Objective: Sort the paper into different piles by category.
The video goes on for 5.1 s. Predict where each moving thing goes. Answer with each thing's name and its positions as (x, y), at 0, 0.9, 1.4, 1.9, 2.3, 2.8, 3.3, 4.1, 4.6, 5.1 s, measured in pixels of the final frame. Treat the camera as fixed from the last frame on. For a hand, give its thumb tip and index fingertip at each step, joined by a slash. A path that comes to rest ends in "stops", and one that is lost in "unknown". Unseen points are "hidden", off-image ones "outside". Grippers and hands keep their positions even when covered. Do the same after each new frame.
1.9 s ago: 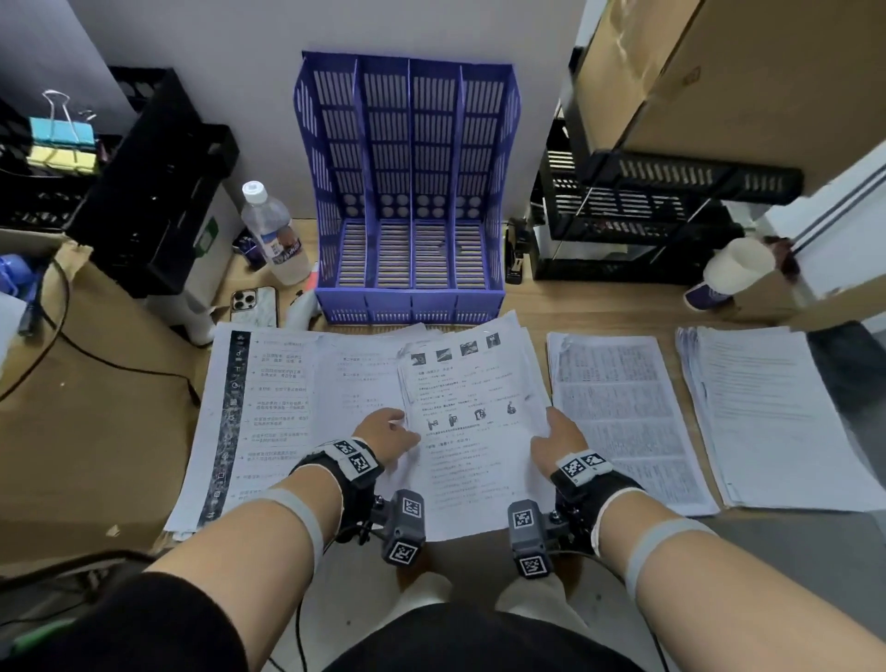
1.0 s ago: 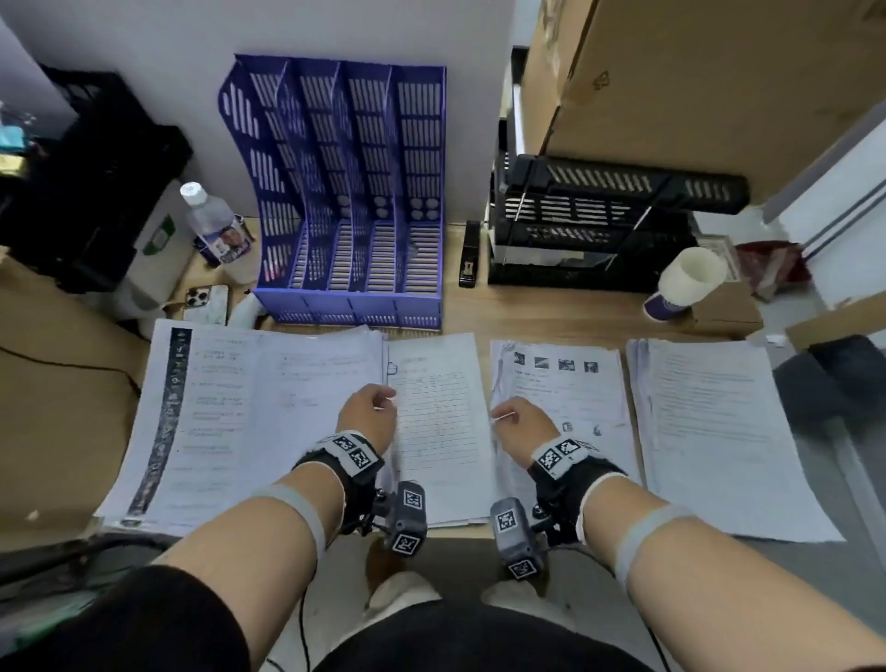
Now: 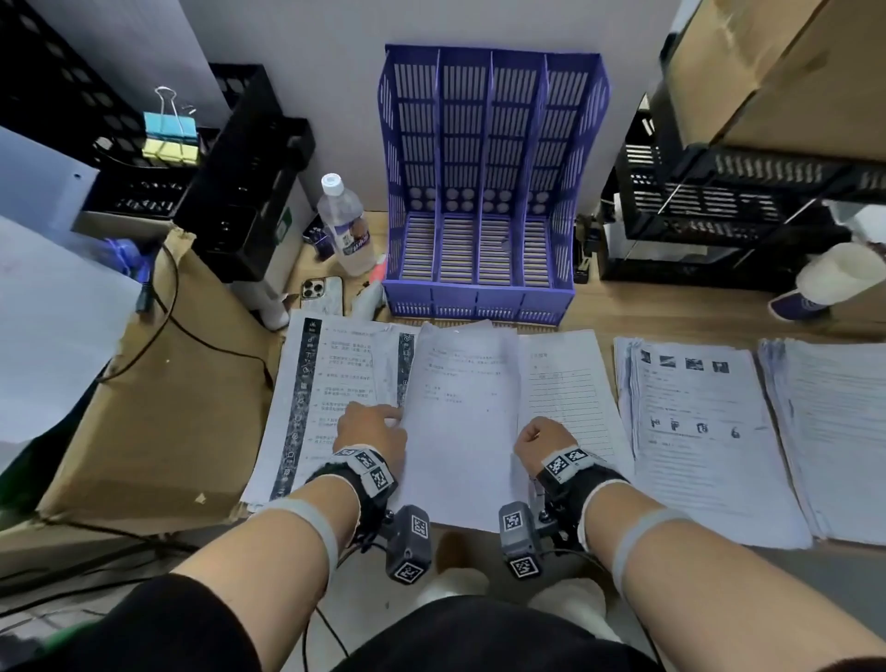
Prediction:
sheet with a few handwritten lines: (461, 423) (579, 408) (812, 425) (851, 437) (868, 436) stops
printed sheets with dark stripe: (407, 367) (407, 367) (407, 367) (407, 367) (407, 367) (454, 422) (486, 431) (515, 440) (525, 436) (506, 416)
text sheet with title: hidden hidden hidden hidden hidden hidden (394, 389) (394, 389) (415, 403) (419, 376)
left hand: (396, 429)/(407, 419) (529, 401)/(530, 395) (776, 411)/(776, 415) (812, 410)/(805, 411) (525, 400)/(530, 392) (388, 436)/(398, 435) (416, 434)/(415, 425) (400, 431)/(348, 413) (406, 424)/(398, 411) (400, 408)/(399, 382)
right hand: (532, 444)/(524, 446) (664, 452)/(654, 436) outside outside (640, 416)/(632, 412) (526, 449)/(530, 443) (558, 445)/(555, 442) (570, 452)/(569, 458) (581, 451)/(584, 433) (545, 431)/(561, 422)

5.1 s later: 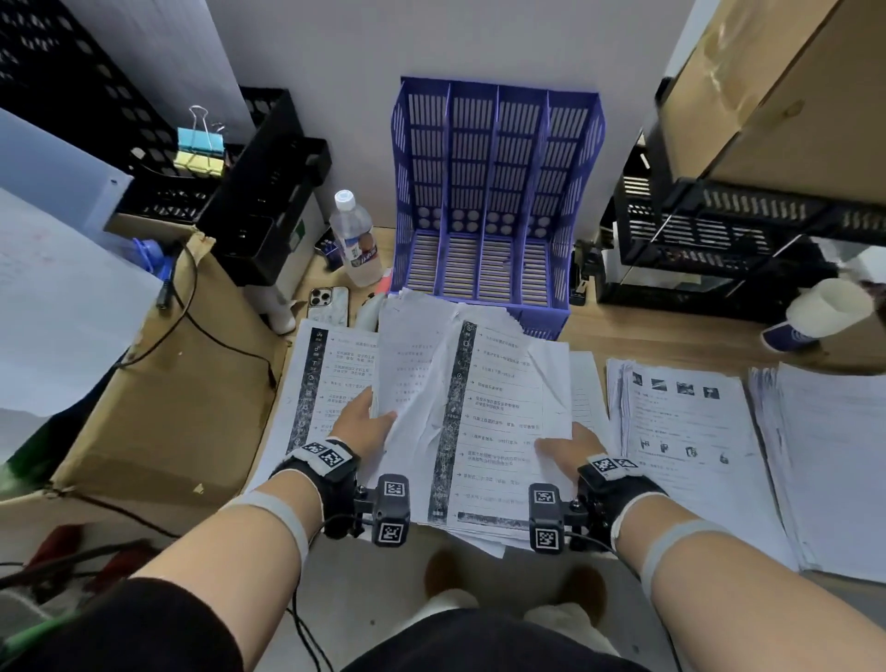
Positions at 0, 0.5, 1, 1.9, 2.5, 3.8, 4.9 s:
printed sheets with dark stripe: (496, 427) (397, 428) (360, 455) (334, 420) stops
text sheet with title: (408, 374) (251, 296) (274, 301) (430, 434) (472, 429) outside (862, 461)
filled-in form sheet: hidden hidden hidden hidden (395, 376) (395, 376) (444, 435)
left hand: (393, 413)/(393, 388) (197, 359)/(192, 317) (223, 328)/(229, 302) (384, 439)/(380, 439) (432, 422)/(397, 389) (802, 423)/(782, 414) (385, 445)/(392, 445)
right hand: (532, 442)/(550, 436) (449, 421)/(452, 418) (420, 444)/(423, 445) (498, 459)/(501, 444) (569, 466)/(552, 453) outside (507, 447)/(523, 446)

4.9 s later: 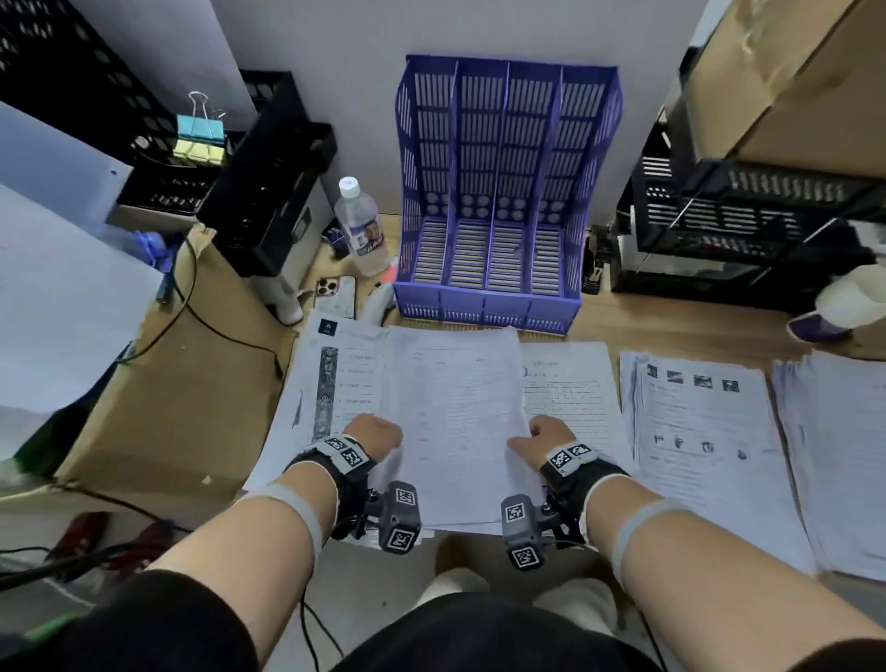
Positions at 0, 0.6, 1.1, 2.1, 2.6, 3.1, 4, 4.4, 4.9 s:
filled-in form sheet: (454, 427) (497, 431) (547, 425) (588, 393) (588, 393) (588, 393) hidden hidden hidden
sheet with text paragraphs: hidden (409, 378) (433, 413) (390, 368) (487, 405) (479, 428) (566, 407) (658, 409) (665, 431)
left hand: (393, 438)/(400, 438) (423, 438)/(414, 424) (426, 432)/(405, 418) (327, 395)/(329, 371) (459, 429)/(439, 432) (439, 423)/(416, 449) (370, 428)/(378, 413) (421, 411)/(427, 403) (555, 403)/(533, 395)
right hand: (516, 443)/(532, 443) (571, 447)/(568, 455) (627, 456)/(627, 461) (609, 455)/(627, 441) (531, 440)/(542, 433) (529, 466)/(548, 459) (644, 451)/(636, 434) (738, 457)/(731, 457) (753, 472)/(744, 465)

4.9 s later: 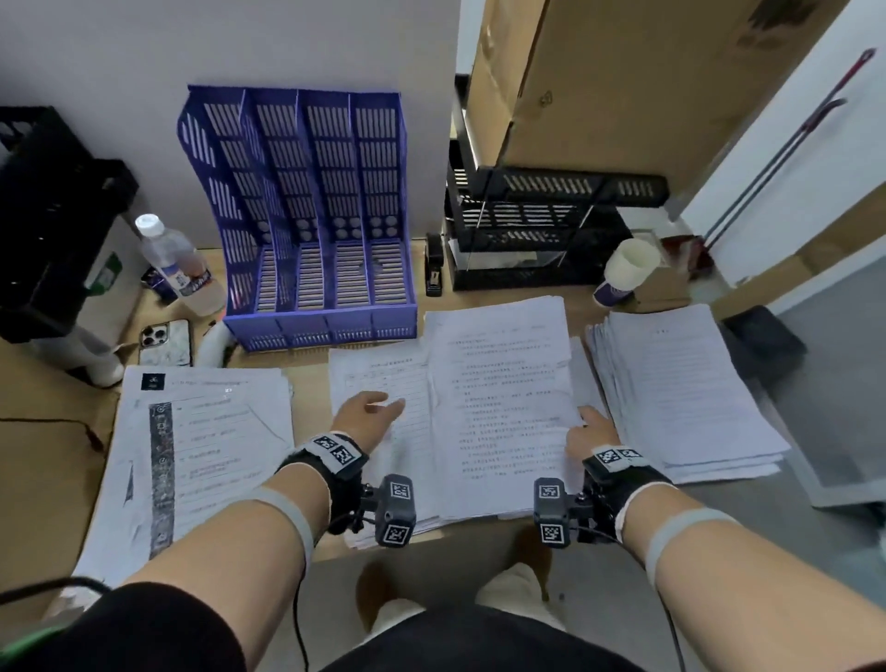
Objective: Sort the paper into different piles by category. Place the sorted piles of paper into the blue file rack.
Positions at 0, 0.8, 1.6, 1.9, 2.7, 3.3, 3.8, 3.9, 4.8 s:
sheet with text paragraphs: (503, 406) (692, 390) hidden hidden hidden hidden hidden hidden hidden
stack of text pages: (681, 395) (681, 395) (665, 401) (693, 347) (706, 312) (666, 285) (430, 229) (374, 202) (240, 162)
left hand: (403, 404)/(386, 401) (650, 391)/(640, 388) (657, 396)/(627, 386) (674, 366)/(670, 348) (695, 311)/(702, 315) (674, 321)/(647, 313) (374, 306)/(378, 287) (300, 299)/(314, 259) (234, 287)/(232, 248)
right hand: (570, 423)/(567, 419) (766, 405)/(750, 391) (729, 412)/(723, 416) (729, 379)/(730, 368) (760, 337)/(752, 331) (736, 305)/(727, 307) (481, 166)/(470, 188) (417, 86)/(388, 159) (208, 99)/(167, 73)

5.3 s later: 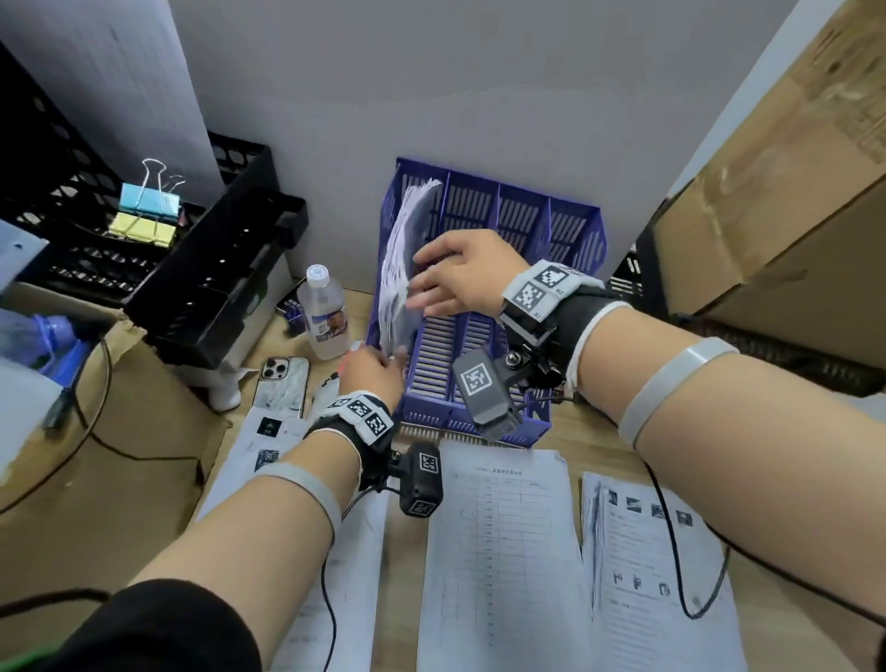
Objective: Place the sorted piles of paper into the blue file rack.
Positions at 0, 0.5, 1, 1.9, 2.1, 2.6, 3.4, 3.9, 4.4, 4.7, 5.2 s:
stack of text pages: (404, 270) (398, 295) stops
stack of worksheets: (655, 582) (655, 582) (675, 621) (717, 479) (676, 436) (530, 338) (463, 281) (454, 289) (476, 271) (432, 257) (479, 274)
left hand: (404, 347)/(392, 374) (572, 493)/(571, 506) (638, 583)/(635, 575) (699, 522)/(685, 507) (655, 523)/(646, 508) (473, 422)/(480, 375) (414, 396)/(420, 333) (414, 426)/(418, 346) (435, 391)/(436, 352) (426, 379)/(424, 377) (452, 371)/(442, 354)
right hand: (432, 280)/(423, 270) (662, 486)/(646, 478) (739, 630)/(748, 614) (801, 518)/(788, 497) (766, 474)/(752, 451) (600, 338)/(584, 323) (510, 280)/(469, 241) (514, 291)/(468, 255) (551, 252)/(509, 224) (495, 252)/(439, 212) (522, 274)/(501, 270)

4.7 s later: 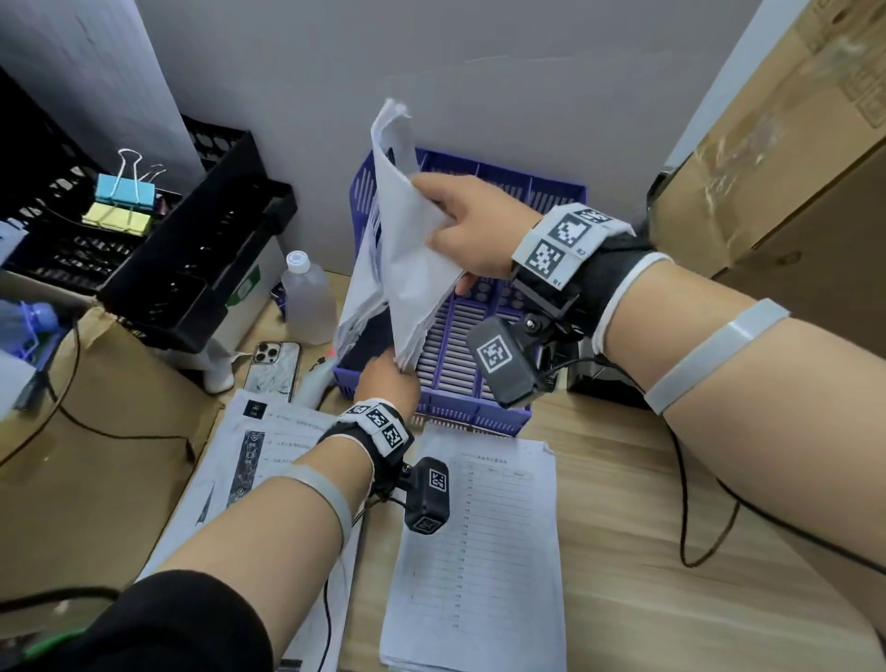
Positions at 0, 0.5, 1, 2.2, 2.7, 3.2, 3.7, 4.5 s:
stack of worksheets: (413, 242) (460, 259) (450, 291) (450, 291) (450, 291) (450, 291) (423, 259) (430, 270)
stack of table forms: (478, 551) (478, 551) (478, 551) (555, 449) (662, 404) (599, 358) (515, 282) (518, 221)
left hand: (402, 366)/(402, 363) (427, 358)/(421, 341) (441, 473)/(409, 460) (514, 477)/(493, 467) (573, 432)/(581, 393) (468, 389)/(477, 340) (423, 356)/(422, 303) (434, 369)/(442, 319)
right hand: (448, 237)/(393, 197) (488, 259)/(468, 255) (535, 452)/(540, 463) (593, 479)/(598, 471) (528, 402)/(515, 431) (557, 411)/(546, 458) (487, 351)/(479, 353) (475, 299)/(472, 316)

